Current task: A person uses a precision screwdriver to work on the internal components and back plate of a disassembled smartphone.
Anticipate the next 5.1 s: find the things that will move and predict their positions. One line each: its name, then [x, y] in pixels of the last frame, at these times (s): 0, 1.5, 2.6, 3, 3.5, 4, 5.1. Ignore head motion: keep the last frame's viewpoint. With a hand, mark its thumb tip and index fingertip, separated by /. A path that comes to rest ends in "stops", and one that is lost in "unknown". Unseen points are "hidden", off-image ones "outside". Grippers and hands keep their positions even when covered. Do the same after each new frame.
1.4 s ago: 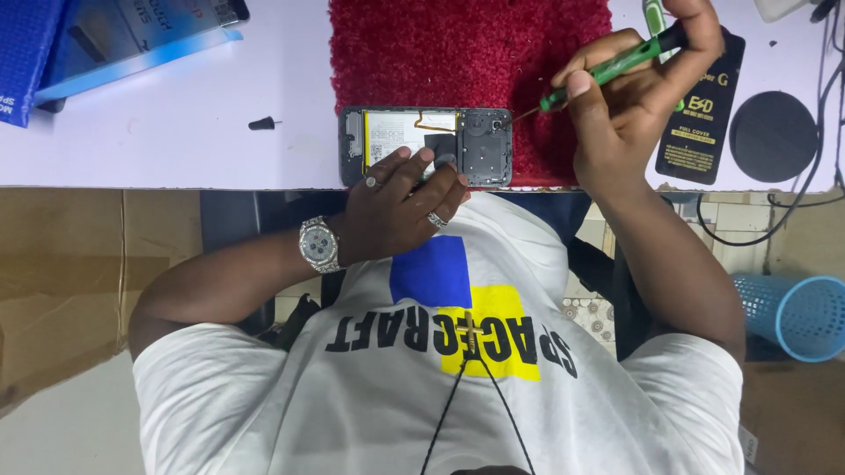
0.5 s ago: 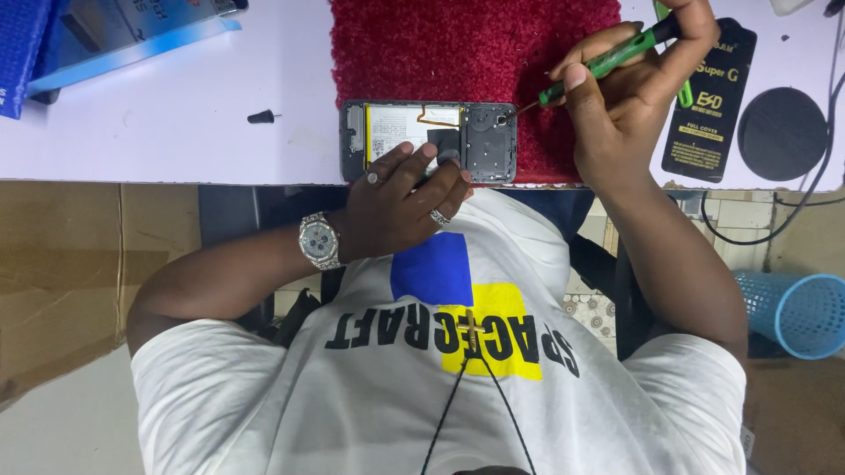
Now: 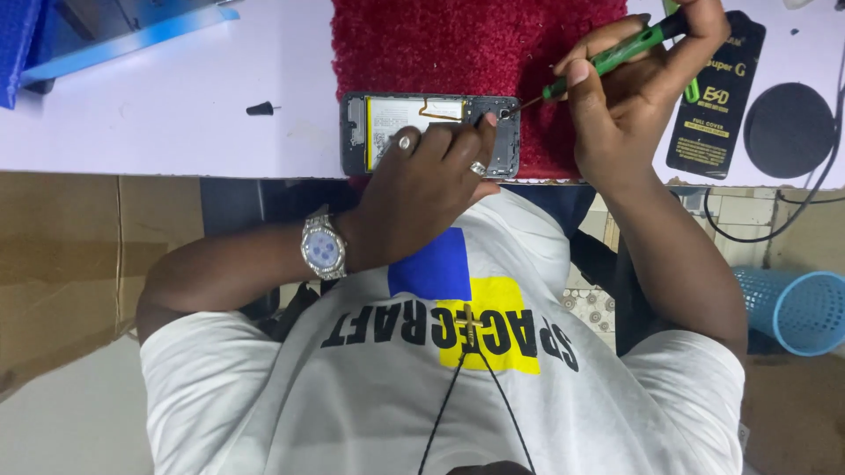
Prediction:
green precision screwdriver with black cap: [609, 59] [617, 66] [549, 79] [552, 71] [544, 83] [555, 76] outside
left hand: [494, 190]/[490, 116] [494, 188]/[493, 123] [478, 172]/[479, 145] [475, 169]/[481, 146] [481, 173]/[479, 145] [478, 176]/[481, 147] [473, 177]/[477, 148]
right hand: [579, 56]/[670, 5] [581, 63]/[662, 9] [513, 104]/[534, 26] [520, 102]/[549, 9] [500, 112]/[528, 27] [494, 117]/[552, 25] outside

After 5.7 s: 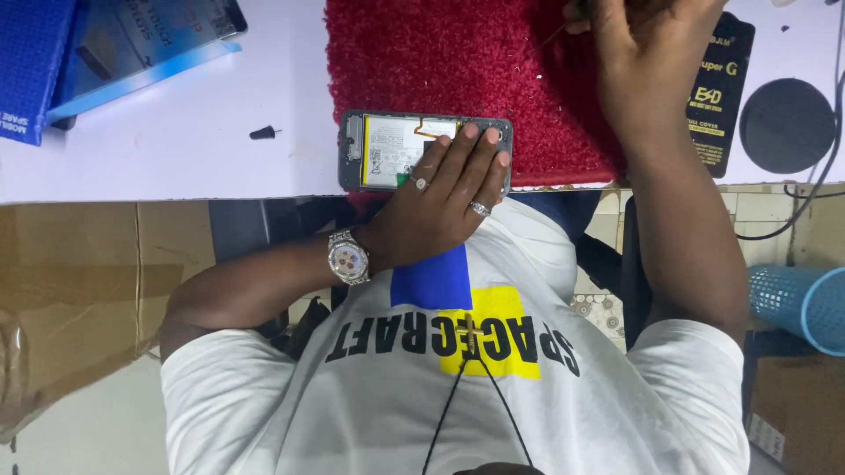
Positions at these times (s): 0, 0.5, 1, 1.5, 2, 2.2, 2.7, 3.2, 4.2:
opened smartphone with exposed battery: [425, 154] [441, 183] [408, 143] [396, 124] [403, 136] [401, 140] stops
green precision screwdriver with black cap: [581, 8] [587, 13] [614, 24] [644, 36] [631, 44] [628, 41] [624, 42] [599, 83] [555, 98]
left hand: [501, 194]/[508, 158] [473, 253]/[484, 257] [370, 215]/[388, 223] [442, 221]/[417, 135] [440, 210]/[455, 145] [436, 201]/[452, 149] [428, 179]/[453, 151] [423, 175]/[451, 150] [443, 195]/[453, 148]

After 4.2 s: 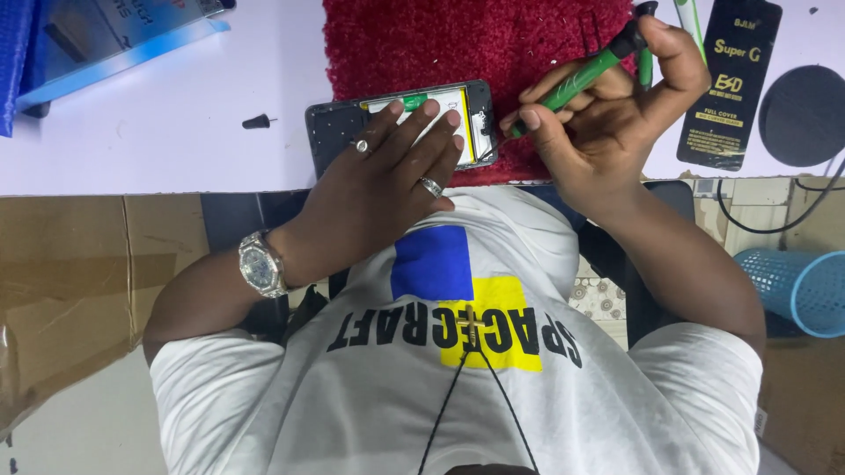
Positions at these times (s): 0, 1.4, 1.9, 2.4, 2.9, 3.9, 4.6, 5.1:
green precision screwdriver with black cap: [574, 87] [575, 89] [577, 85] [577, 86] [577, 85] [568, 110] [533, 143] [523, 146]
left hand: [447, 188]/[459, 138] [479, 177]/[475, 145] [479, 175]/[475, 144] [481, 176]/[476, 144] [481, 176]/[475, 144] [480, 176]/[476, 141] [443, 184]/[462, 165] [460, 184]/[464, 161]
right hand: [530, 101]/[650, 46] [528, 106]/[649, 53] [531, 99]/[652, 49] [531, 102]/[653, 48] [530, 100]/[651, 50] [520, 132]/[637, 85] [494, 180]/[505, 118] [494, 166]/[491, 127]

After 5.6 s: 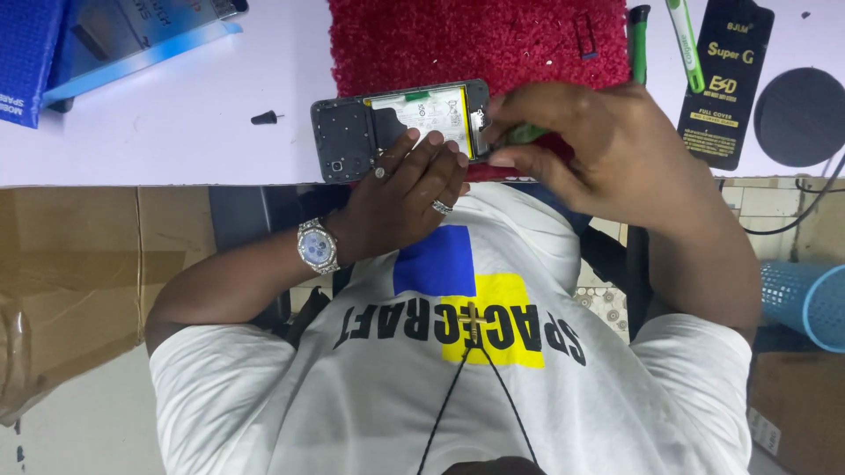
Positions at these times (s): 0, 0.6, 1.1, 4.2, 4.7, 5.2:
green precision screwdriver with black cap: [523, 135] [522, 134] hidden hidden [539, 8] [545, 46]
right hand: [496, 155]/[506, 96] [482, 164]/[506, 98] [499, 170]/[489, 146] unknown

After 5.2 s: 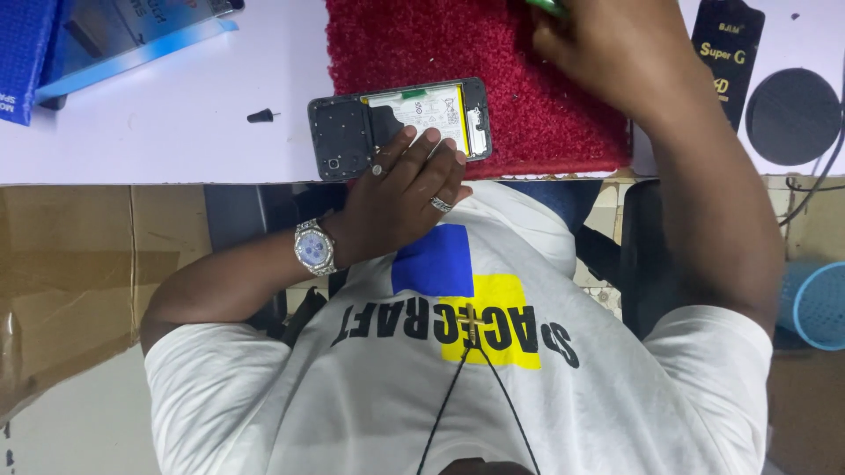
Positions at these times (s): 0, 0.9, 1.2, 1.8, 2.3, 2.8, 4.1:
green precision screwdriver with black cap: [542, 47] [558, 140] [561, 132] [565, 146] [627, 150] [620, 158] [585, 120]
left hand: [467, 189]/[463, 160] [490, 132]/[494, 114] [486, 148]/[493, 136] [467, 134]/[470, 145] [460, 119]/[467, 131] [463, 121]/[470, 134] [471, 178]/[465, 126]

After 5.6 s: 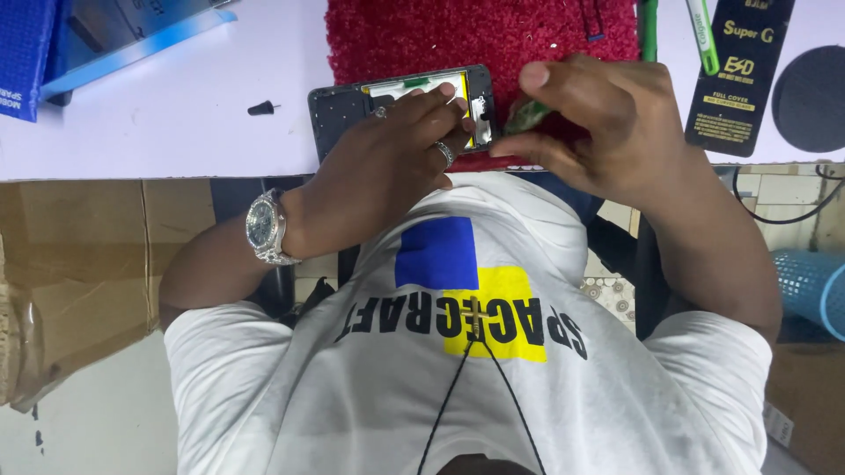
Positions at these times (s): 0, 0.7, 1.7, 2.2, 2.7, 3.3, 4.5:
green precision screwdriver with black cap: [526, 115] [523, 113] [535, 87] [535, 84] outside outside [584, 35]
left hand: [448, 179]/[460, 137] [446, 176]/[451, 140] [447, 171]/[465, 129] [448, 166]/[465, 128] [475, 170]/[473, 75] [459, 204]/[482, 123] [476, 191]/[473, 102]
right hand: [494, 152]/[527, 62] [499, 139]/[521, 70] [518, 117]/[534, 28] [491, 133]/[540, 21] outside outside [546, 58]/outside

